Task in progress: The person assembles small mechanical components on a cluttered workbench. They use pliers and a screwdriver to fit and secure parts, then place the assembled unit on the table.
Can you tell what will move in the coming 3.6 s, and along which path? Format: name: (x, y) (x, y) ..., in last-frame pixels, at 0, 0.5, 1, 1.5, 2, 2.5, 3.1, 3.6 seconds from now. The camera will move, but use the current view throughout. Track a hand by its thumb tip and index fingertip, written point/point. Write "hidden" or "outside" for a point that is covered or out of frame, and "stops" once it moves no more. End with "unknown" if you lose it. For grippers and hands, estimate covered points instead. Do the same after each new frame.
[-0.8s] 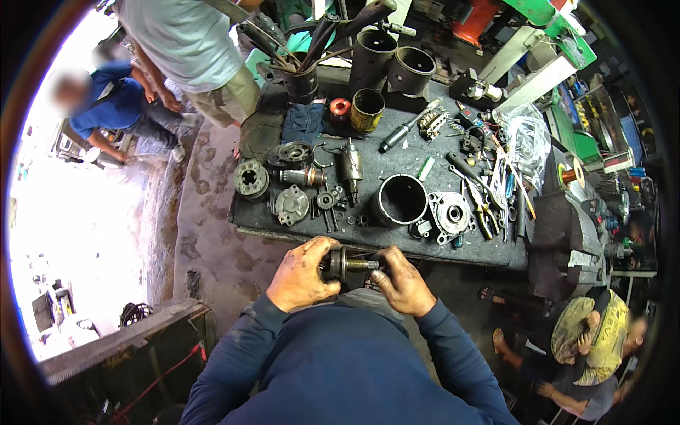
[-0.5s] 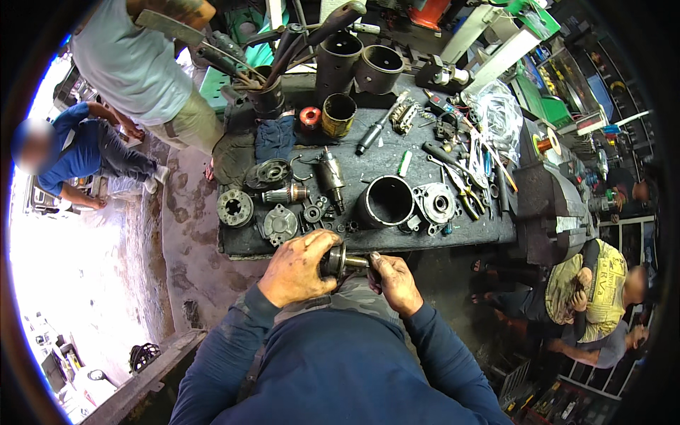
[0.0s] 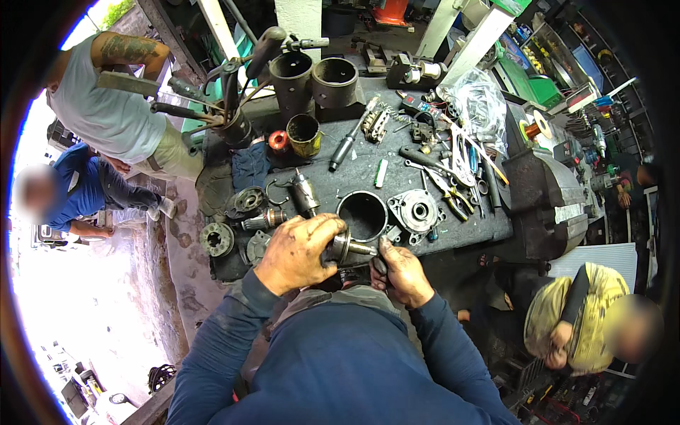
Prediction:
steel shaft with round flange: (347, 250) (359, 159) (366, 184) stops
small dark drive gear: (379, 263) (457, 230) (300, 206) (278, 265) (272, 272) (436, 242) (433, 311) (425, 314)
silver aluminum end housing: (416, 211) (416, 211) (414, 212) (405, 212) (400, 202) (410, 198) stops
left hand: (331, 262)/(341, 226) (360, 174)/(340, 155) (319, 209)/(305, 197) (296, 263)/(283, 247) (290, 268)/(277, 251) (292, 259)/(278, 244) (305, 226)/(289, 212) (314, 195)/(280, 184)
right hand: (383, 234)/(378, 266) (444, 223)/(447, 235) (410, 238)/(429, 201) (394, 236)/(408, 189) (395, 223)/(398, 176) (426, 244)/(430, 233) (425, 311)/(427, 311) (419, 310)/(419, 310)

